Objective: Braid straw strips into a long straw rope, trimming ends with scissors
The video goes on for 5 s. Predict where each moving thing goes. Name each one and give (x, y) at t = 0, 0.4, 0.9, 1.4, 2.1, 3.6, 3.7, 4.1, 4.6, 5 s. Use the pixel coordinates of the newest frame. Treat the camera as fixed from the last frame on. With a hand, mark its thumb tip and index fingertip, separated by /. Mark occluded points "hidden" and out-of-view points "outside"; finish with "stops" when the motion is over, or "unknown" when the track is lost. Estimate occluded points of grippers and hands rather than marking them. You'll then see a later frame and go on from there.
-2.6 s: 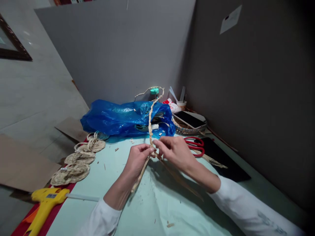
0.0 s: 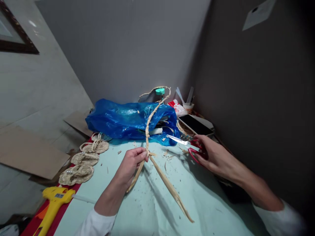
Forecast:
braided straw rope: (147, 128) (150, 128) (155, 130) (153, 131) (156, 129) (159, 118) (156, 122) (154, 123) (147, 125) (135, 124)
red-handled scissors: (192, 146) (177, 167) (176, 168) (186, 151) (201, 155) stops
left hand: (151, 152)/(147, 160) (154, 154)/(154, 160) (161, 163)/(164, 165) (159, 159)/(161, 166) (159, 160)/(159, 152) (161, 160)/(157, 160) (157, 158)/(153, 157) (157, 156)/(154, 160) (149, 151)/(145, 159) (137, 144)/(135, 151)
right hand: (193, 153)/(190, 141) (180, 178)/(171, 157) (180, 171)/(170, 158) (188, 155)/(185, 151) (165, 159)/(160, 165) (187, 141)/(185, 143) (204, 138)/(200, 138) (222, 142)/(219, 138) (208, 142)/(210, 134) (193, 125)/(191, 126)

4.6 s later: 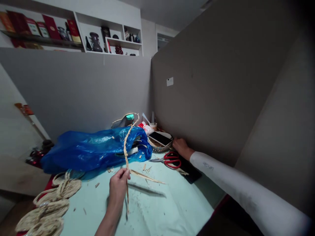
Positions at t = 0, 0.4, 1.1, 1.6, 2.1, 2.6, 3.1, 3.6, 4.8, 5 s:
braided straw rope: (125, 147) (115, 148) (121, 145) (121, 144) (122, 144) (121, 145) (121, 146) stops
wide dried straw husk: hidden hidden hidden hidden hidden hidden hidden hidden (161, 150) (144, 151)
left hand: (130, 169)/(128, 178) (119, 166)/(117, 175) (123, 169)/(123, 177) (123, 169)/(123, 177) (124, 169)/(124, 177) (123, 170)/(123, 177) (124, 170)/(124, 177) (124, 171)/(124, 177) (129, 169)/(126, 176) (130, 169)/(129, 174)
right hand: (171, 149)/(171, 143) (159, 139)/(158, 140) (137, 142)/(137, 144) (133, 147)/(133, 144) (133, 149)/(134, 144) (133, 145)/(134, 142) (138, 140)/(139, 140) (144, 139)/(142, 139) (171, 159)/(176, 165) (151, 164)/(152, 166)

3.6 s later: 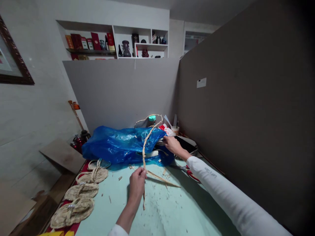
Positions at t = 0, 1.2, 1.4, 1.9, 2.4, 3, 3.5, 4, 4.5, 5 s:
braided straw rope: (145, 144) (146, 145) (146, 146) (147, 146) (156, 143) (156, 144) (156, 144) (154, 146) (154, 144) (157, 146)
wide dried straw husk: hidden (186, 158) (166, 154) (152, 174) (164, 182) (162, 185) (162, 185) (171, 171) (198, 144) (208, 166)
narrow straw husk strip: hidden hidden hidden hidden hidden hidden hidden (160, 187) (160, 192) (168, 190)
left hand: (145, 170)/(145, 177) (150, 170)/(147, 176) (152, 170)/(150, 175) (151, 170)/(151, 171) (162, 175)/(162, 173) (161, 176)/(161, 174) (162, 177)/(161, 175) (159, 179)/(158, 180) (159, 178)/(156, 181) (165, 180)/(162, 184)
right hand: (165, 142)/(164, 142) (199, 170)/(205, 178) (175, 171)/(176, 173) (166, 187)/(165, 186) (163, 175)/(164, 177) (161, 178)/(164, 182) (161, 178)/(164, 182) (173, 166)/(176, 172) (204, 148)/(207, 153) (159, 173)/(159, 175)

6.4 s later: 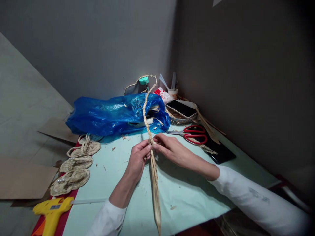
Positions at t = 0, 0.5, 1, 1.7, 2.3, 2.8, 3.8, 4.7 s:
braided straw rope: (145, 115) (145, 117) (146, 116) (147, 113) (148, 112) (145, 114) (145, 116) (156, 114)
narrow straw husk strip: (155, 187) (144, 192) hidden hidden hidden (191, 181) hidden hidden
left hand: (154, 144)/(157, 141) (153, 147)/(151, 146) (150, 148)/(154, 155) (156, 151)/(157, 156) (160, 158)/(163, 148) (161, 143)/(159, 144) unknown
right hand: (154, 144)/(154, 144) (155, 146)/(160, 154) (155, 144)/(161, 153) (156, 139)/(159, 149) (156, 140)/(157, 146) (155, 141)/(154, 148) (160, 160)/(152, 155) (156, 128)/(159, 135)

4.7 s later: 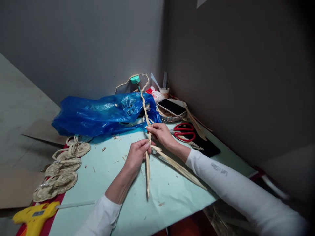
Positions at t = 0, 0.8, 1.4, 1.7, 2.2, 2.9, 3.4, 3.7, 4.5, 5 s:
braided straw rope: (146, 113) (139, 109) (135, 109) (134, 108) (133, 112) (135, 115) (136, 111) (142, 109) stops
left hand: (153, 143)/(155, 146) (142, 141)/(144, 141) (148, 146)/(151, 148) (149, 145)/(152, 148) (144, 139)/(146, 144) (144, 142)/(146, 146) (148, 144)/(149, 151) (147, 142)/(149, 147) (141, 137)/(140, 133) (139, 139)/(142, 142)
right hand: (147, 127)/(149, 134) (146, 135)/(147, 145) (145, 135)/(142, 141) (148, 132)/(150, 142) (146, 141)/(144, 139) (147, 159)/(143, 156) (142, 128)/(145, 134) (141, 126)/(148, 131) (140, 138)/(142, 144) (144, 136)/(145, 144)

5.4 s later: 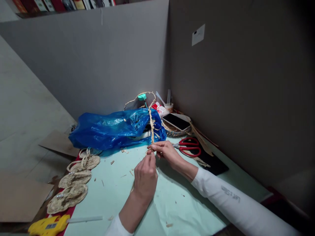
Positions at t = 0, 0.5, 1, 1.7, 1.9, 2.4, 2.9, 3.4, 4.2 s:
braided straw rope: (152, 123) (141, 126) (144, 125) (142, 124) (140, 126) (141, 126) (140, 125) (141, 131) (141, 132)
wide dried straw husk: (202, 141) (202, 141) (202, 141) (202, 141) (202, 141) (193, 123) (171, 157) (162, 170) (160, 175)
left hand: (151, 161)/(156, 154) (152, 151)/(151, 149) (149, 154)/(151, 157) (147, 153)/(145, 154) (145, 152)/(142, 153) (145, 152)/(144, 154) (147, 152)/(146, 157) (150, 155)/(150, 156) (150, 156)/(149, 160)
right hand: (150, 146)/(148, 151) (148, 153)/(149, 152) (157, 156)/(153, 155) (150, 156)/(152, 160) (157, 143)/(160, 147) (197, 129)/(195, 130) (160, 144)/(162, 147) (151, 157)/(156, 158) (156, 157)/(160, 163)

